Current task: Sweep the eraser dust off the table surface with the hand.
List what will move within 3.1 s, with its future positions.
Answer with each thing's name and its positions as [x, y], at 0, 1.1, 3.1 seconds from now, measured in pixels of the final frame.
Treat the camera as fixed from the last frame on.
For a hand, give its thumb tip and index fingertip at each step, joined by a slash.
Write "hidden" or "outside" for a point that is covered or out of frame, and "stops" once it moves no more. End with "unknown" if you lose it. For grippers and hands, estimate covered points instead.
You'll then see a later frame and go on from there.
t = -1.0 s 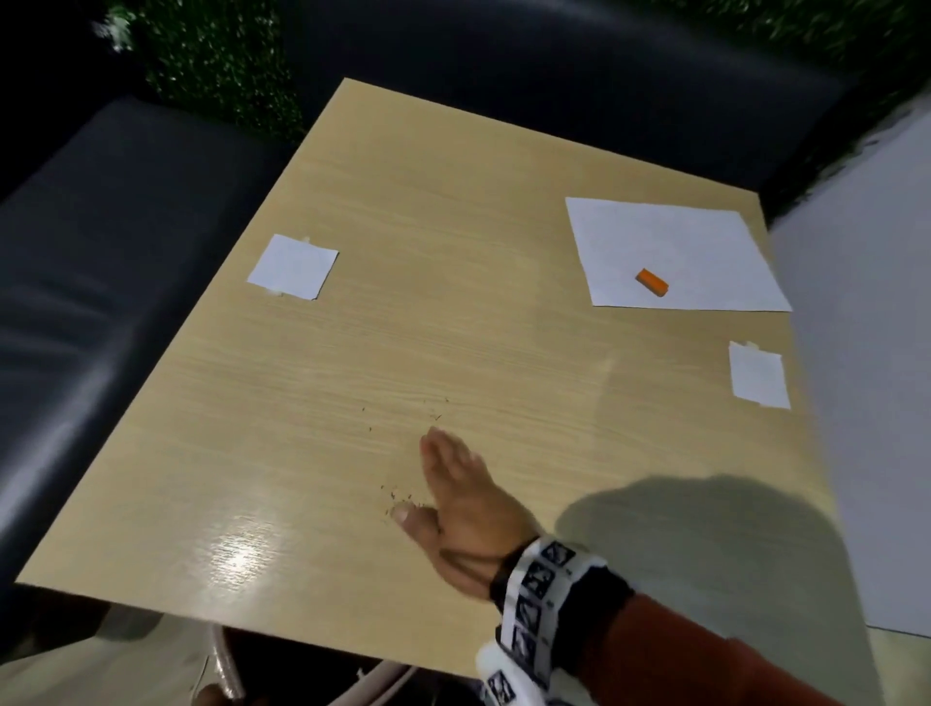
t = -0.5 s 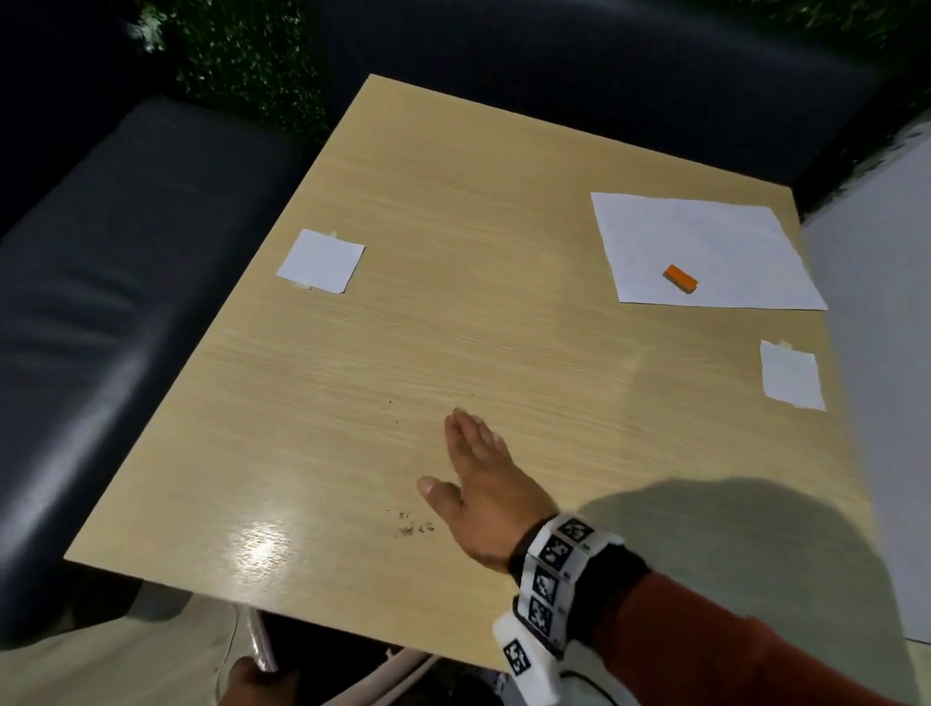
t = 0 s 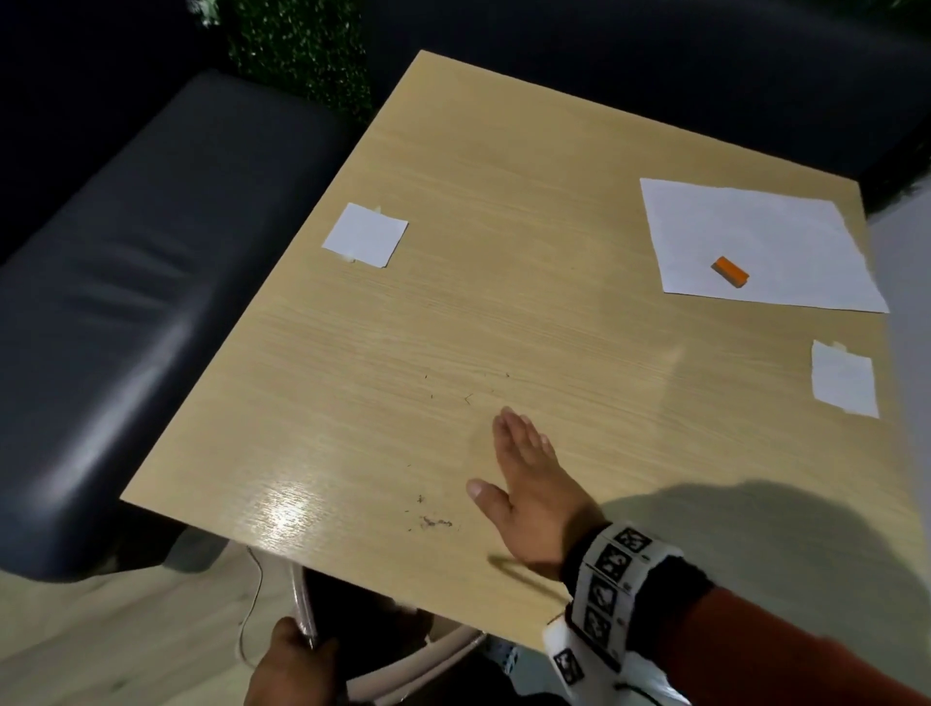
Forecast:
left hand: [327, 638]/[311, 640] [339, 639]/[319, 635] [326, 682]/[274, 666]
right hand: [464, 493]/[488, 423] [466, 589]/[481, 484] [401, 595]/[381, 500]

